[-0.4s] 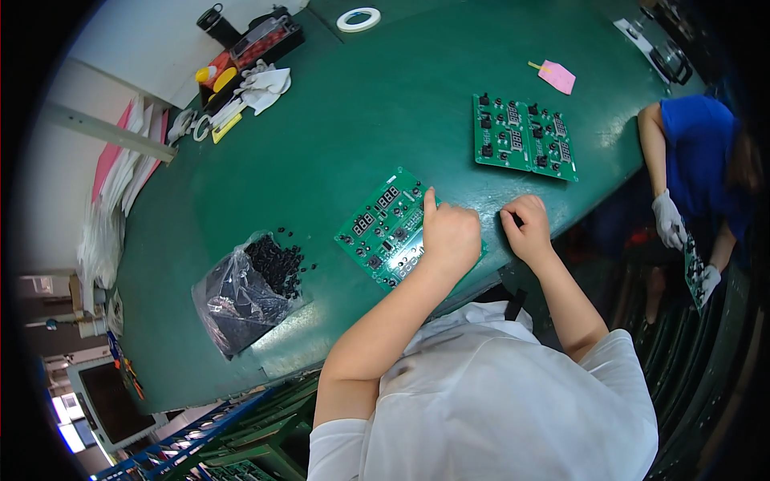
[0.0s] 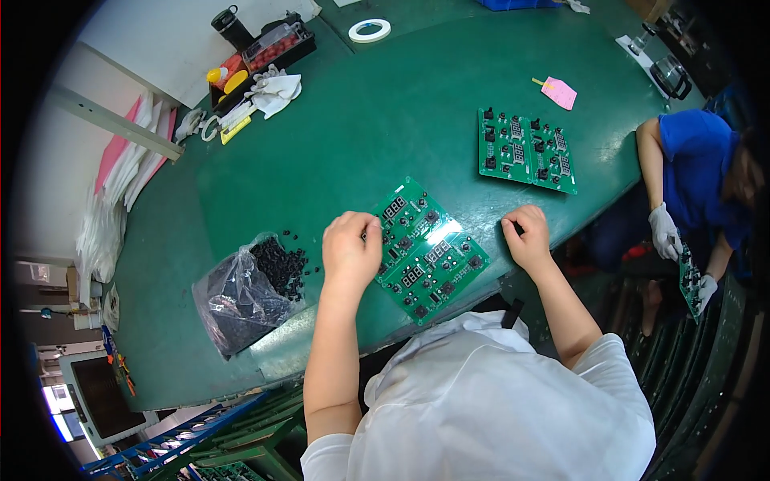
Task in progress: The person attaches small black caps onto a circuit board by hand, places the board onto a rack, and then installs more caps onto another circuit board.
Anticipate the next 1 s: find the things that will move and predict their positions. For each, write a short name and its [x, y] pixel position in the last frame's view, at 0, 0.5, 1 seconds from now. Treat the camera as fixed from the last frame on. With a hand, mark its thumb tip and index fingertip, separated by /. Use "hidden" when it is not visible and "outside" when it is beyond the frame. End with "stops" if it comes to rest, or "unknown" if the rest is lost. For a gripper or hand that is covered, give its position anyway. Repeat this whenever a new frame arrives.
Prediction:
green circuit board panel: [415, 251] [414, 244] [240, 264]
left hand: [379, 222]/[378, 225] [418, 208]/[405, 220] [181, 251]/[193, 274]
right hand: [505, 222]/[508, 224] [506, 217]/[508, 218] [484, 199]/[482, 198]

